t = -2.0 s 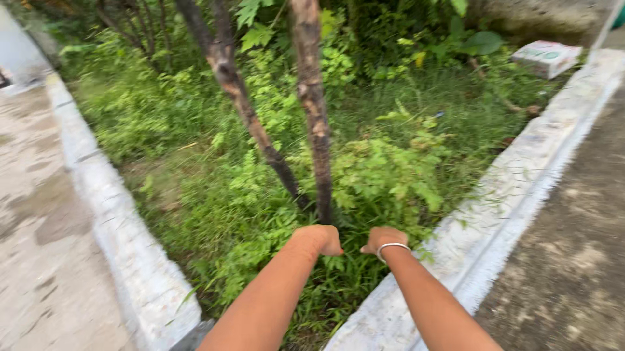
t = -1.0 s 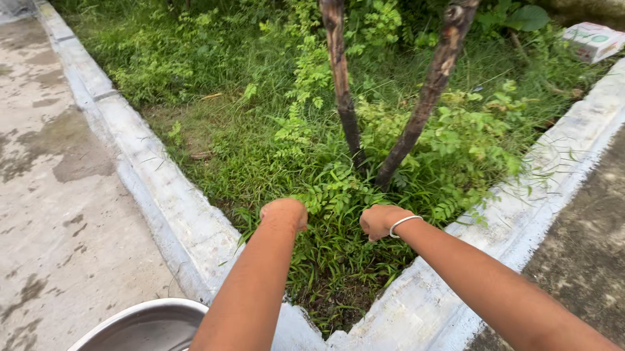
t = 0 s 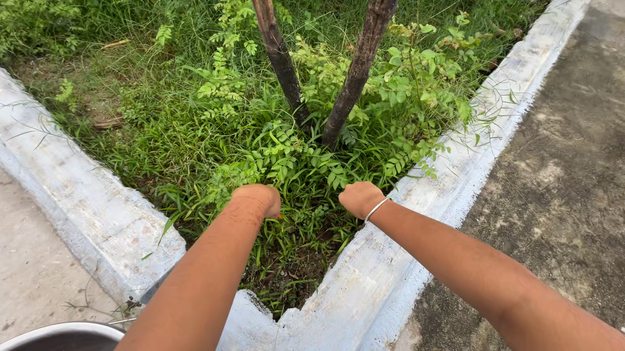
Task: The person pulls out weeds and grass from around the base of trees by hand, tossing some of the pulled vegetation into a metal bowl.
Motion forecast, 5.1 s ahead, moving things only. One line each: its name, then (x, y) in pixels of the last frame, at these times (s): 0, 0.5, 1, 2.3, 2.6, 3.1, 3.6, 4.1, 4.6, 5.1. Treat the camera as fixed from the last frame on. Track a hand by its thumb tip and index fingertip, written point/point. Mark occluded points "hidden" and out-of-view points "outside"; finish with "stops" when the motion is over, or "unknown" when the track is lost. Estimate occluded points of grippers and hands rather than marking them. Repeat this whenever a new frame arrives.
bunch of weeds with roots: hidden (330, 212) (322, 199) (317, 207) (318, 197) (313, 180) (302, 188) (274, 163) (237, 162) (173, 168)
left hand: (271, 216)/(263, 211) (319, 216)/(317, 193) (329, 206)/(327, 207) (309, 195)/(312, 200) (309, 194)/(314, 196) (303, 183)/(313, 179) (290, 173)/(300, 179) (261, 141)/(272, 144) (222, 141)/(233, 143) (154, 144)/(155, 145)
right hand: (356, 204)/(354, 204) (338, 211)/(340, 217) (325, 195)/(326, 199) (348, 214)/(348, 216) (353, 217)/(355, 221) (317, 165)/(322, 170) (312, 154)/(318, 161) (299, 191)/(296, 188) (348, 192)/(344, 195) (260, 200)/(257, 201)

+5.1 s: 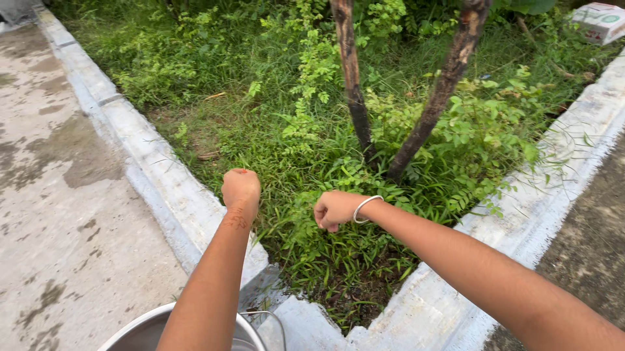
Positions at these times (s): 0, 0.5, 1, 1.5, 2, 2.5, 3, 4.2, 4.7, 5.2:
bunch of weeds with roots: (258, 193) (237, 204) (250, 206) (251, 205) (256, 199) (354, 219) (329, 219) (353, 235) (368, 215) (364, 228)
left hand: (248, 173)/(247, 174) (227, 185)/(226, 187) (241, 187)/(240, 185) (245, 196)/(246, 193) (247, 179)/(247, 181) (352, 187)/(352, 191) (323, 190)/(329, 195) (352, 216)/(354, 220) (364, 209)/(362, 209) (363, 211)/(362, 209)
right hand: (326, 225)/(323, 227) (281, 245)/(268, 228) (297, 250)/(276, 219) (289, 236)/(293, 237) (266, 238)/(268, 238) (342, 205)/(341, 156) (354, 228)/(365, 229) (380, 227)/(382, 232) (368, 207)/(366, 211) (385, 244)/(389, 230)

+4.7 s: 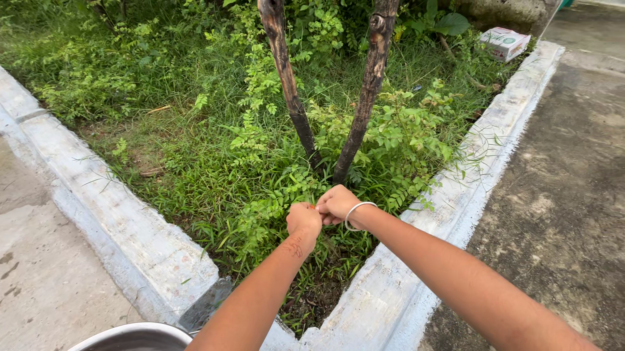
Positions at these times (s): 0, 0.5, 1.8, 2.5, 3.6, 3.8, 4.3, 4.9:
bunch of weeds with roots: (319, 216) (317, 229) (318, 226) (351, 180) (454, 42) (445, 48) hidden hidden
left hand: (316, 211)/(314, 211) (315, 213)/(314, 211) (313, 216)/(319, 218) (347, 167)/(350, 173) (456, 50)/(459, 47) (442, 54)/(413, 61) (503, 87)/(490, 80) (390, 117)/(380, 139)
right hand: (319, 209)/(317, 213) (338, 242)/(340, 229) (343, 224)/(342, 227) (350, 167)/(351, 165) (488, 95)/(490, 91) (480, 104)/(482, 101) (494, 72)/(465, 89) (374, 175)/(376, 170)

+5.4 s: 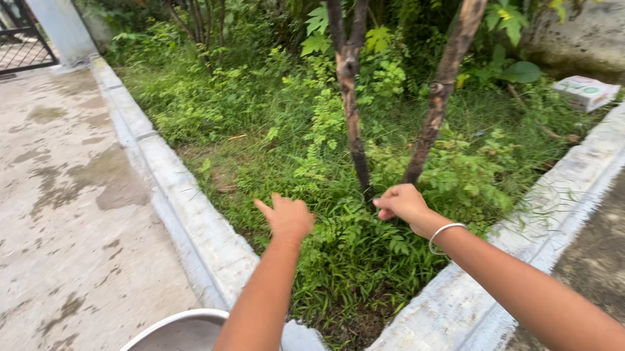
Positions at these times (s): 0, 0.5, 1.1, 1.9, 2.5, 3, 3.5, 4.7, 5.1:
left hand: (314, 218)/(299, 218) (265, 226)/(264, 222) (276, 232)/(277, 228) (304, 230)/(306, 226) (288, 237)/(291, 234) (293, 240)/(295, 237) (371, 207)/(370, 212) (283, 212)/(290, 213) (279, 208)/(285, 211)
right hand: (377, 201)/(378, 204) (352, 262)/(351, 257) (331, 267)/(333, 259) (383, 240)/(383, 240) (345, 260)/(343, 249) (337, 245)/(340, 249) (358, 191)/(362, 206) (338, 184)/(340, 185) (355, 200)/(357, 204)

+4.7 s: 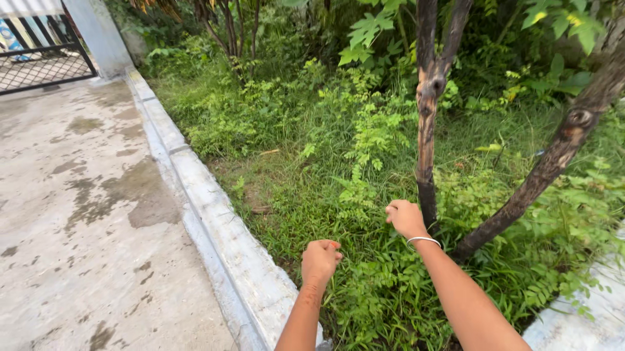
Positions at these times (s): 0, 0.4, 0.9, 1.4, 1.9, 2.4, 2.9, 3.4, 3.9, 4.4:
left hand: (329, 246)/(336, 247) (326, 242)/(332, 245) (346, 243)/(347, 246) (341, 233)/(343, 228) (275, 245)/(284, 244) (282, 257)/(292, 255) (306, 244)/(312, 244) (352, 229)/(358, 229) (287, 266)/(295, 265) (305, 250)/(314, 252)
right hand: (389, 210)/(390, 211) (412, 231)/(415, 237) (379, 237)/(376, 244) (364, 229)/(354, 234) (394, 239)/(396, 241) (341, 261)/(344, 263) (373, 222)/(374, 231) (348, 229)/(342, 230) (350, 246)/(340, 236) (360, 225)/(361, 229)

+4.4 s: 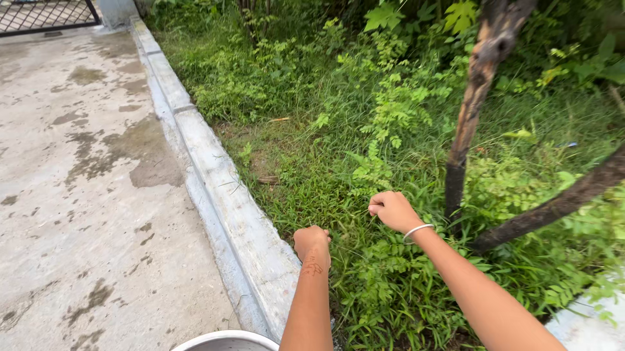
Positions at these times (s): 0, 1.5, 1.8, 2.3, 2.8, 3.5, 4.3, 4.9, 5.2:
small tuft of green grass: hidden (425, 145) (340, 160) (310, 147) (250, 93) hidden hidden hidden hidden
long grass stem: hidden hidden hidden hidden hidden (331, 229) (408, 186) (336, 229) (334, 241)
left hand: (312, 230)/(320, 233) (379, 182)/(383, 182) (330, 166)/(342, 165) (302, 169)/(321, 169) (261, 118)/(269, 115) (133, 132)/(190, 175) (404, 184)/(397, 202) (309, 194)/(320, 205) (307, 205)/(316, 216)
right hand: (372, 209)/(373, 213) (457, 144)/(449, 154) (358, 151)/(355, 165) (390, 194)/(371, 163) (328, 301)/(310, 281) (438, 228)/(427, 236) (432, 165)/(429, 172) (377, 223)/(377, 221) (401, 205)/(401, 199)

